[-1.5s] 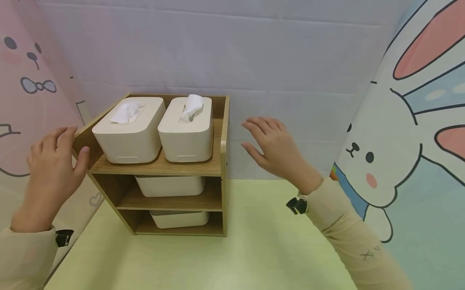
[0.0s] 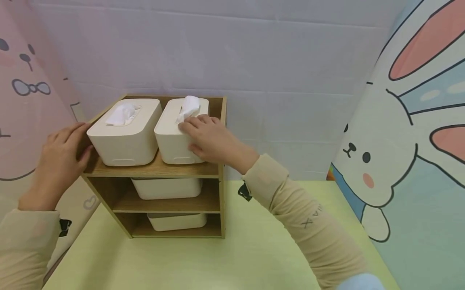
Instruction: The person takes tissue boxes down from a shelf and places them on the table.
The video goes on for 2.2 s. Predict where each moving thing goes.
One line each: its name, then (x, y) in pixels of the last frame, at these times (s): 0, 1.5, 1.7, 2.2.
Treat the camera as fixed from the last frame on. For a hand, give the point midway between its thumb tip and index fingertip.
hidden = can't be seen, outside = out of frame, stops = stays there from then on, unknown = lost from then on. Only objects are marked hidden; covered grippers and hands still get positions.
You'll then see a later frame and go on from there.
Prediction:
cream tissue box: (182, 130) (183, 131) (182, 130) (180, 113)
right hand: (183, 138) (185, 139) (184, 139) (183, 123)

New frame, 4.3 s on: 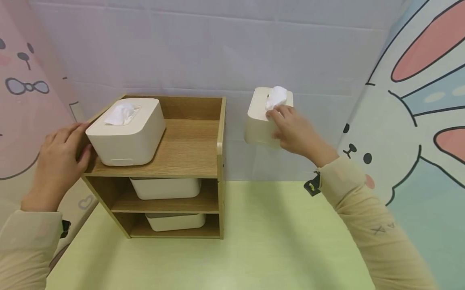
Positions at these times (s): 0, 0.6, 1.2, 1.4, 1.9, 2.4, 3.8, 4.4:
cream tissue box: (269, 117) (283, 143) (295, 170) (299, 178) (306, 193) (312, 198) (321, 199) (319, 198)
right hand: (271, 124) (284, 151) (296, 177) (300, 185) (306, 199) (313, 204) (332, 212) (329, 210)

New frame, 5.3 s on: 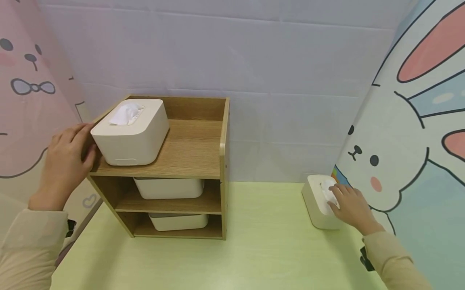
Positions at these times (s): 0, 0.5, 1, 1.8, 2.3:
right hand: (329, 196) (313, 177) (290, 161) (236, 134) (194, 131)

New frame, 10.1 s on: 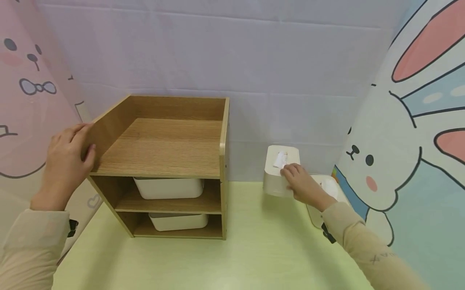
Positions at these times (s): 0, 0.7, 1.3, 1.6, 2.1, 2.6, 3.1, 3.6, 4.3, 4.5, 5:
cream tissue box: (281, 171) (287, 192) (290, 197) stops
right hand: (284, 179) (289, 201) (293, 208) (295, 211) (295, 211) (291, 208) (279, 202) (262, 202) (235, 218) (229, 225) (210, 234)

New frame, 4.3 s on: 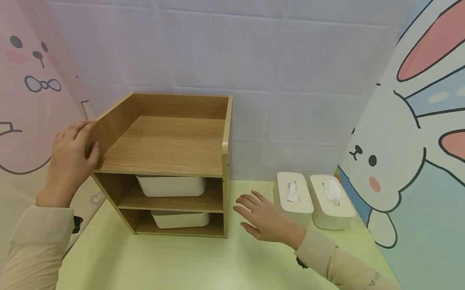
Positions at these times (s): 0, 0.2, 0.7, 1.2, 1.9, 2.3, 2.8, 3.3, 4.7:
right hand: (237, 216) (230, 224) (211, 232) (194, 215) (182, 187) (181, 180) (184, 177) (180, 184) (179, 200)

